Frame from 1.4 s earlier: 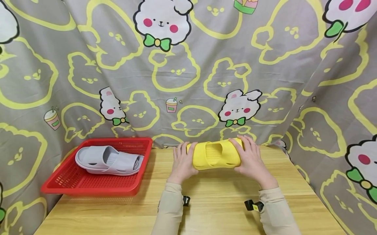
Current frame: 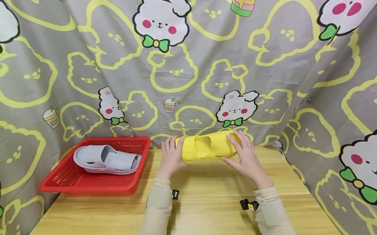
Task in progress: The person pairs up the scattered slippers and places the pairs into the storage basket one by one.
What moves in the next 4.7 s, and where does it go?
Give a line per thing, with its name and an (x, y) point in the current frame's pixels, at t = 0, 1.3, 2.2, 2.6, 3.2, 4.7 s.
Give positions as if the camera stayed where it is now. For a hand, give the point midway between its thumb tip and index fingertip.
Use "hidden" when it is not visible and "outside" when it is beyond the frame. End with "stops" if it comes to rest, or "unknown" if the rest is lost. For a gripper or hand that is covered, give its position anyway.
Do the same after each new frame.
nested pair of yellow slippers: (207, 147) (193, 138) (180, 135) (171, 134) (159, 132) (137, 134)
left hand: (185, 152) (168, 141) (155, 137) (146, 136) (134, 135) (109, 137)
right hand: (226, 149) (222, 149) (210, 155) (204, 159) (197, 165) (165, 179)

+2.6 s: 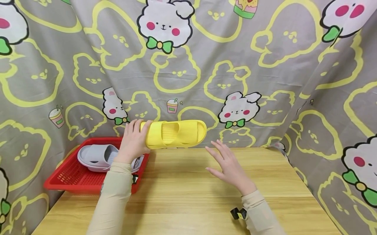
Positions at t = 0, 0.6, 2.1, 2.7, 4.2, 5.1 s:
nested pair of yellow slippers: (173, 134) (161, 132) (140, 134) (132, 136) (117, 137) (109, 144)
left hand: (149, 136) (137, 135) (113, 136) (106, 137) (89, 139) (80, 145)
right hand: (206, 159) (199, 165) (167, 179) (156, 186) (138, 193) unknown

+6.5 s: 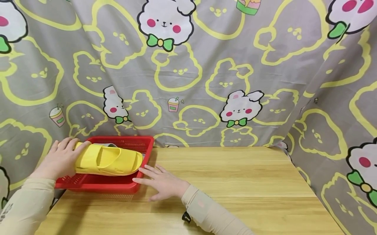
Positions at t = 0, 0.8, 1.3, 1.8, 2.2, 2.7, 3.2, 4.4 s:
nested pair of yellow slippers: (107, 160) (102, 168) (102, 167) (105, 166) (105, 167) (106, 168) (107, 169) (108, 171)
left hand: (79, 158) (81, 162) (82, 161) (95, 164) (97, 156) (96, 153) (93, 157) (92, 162)

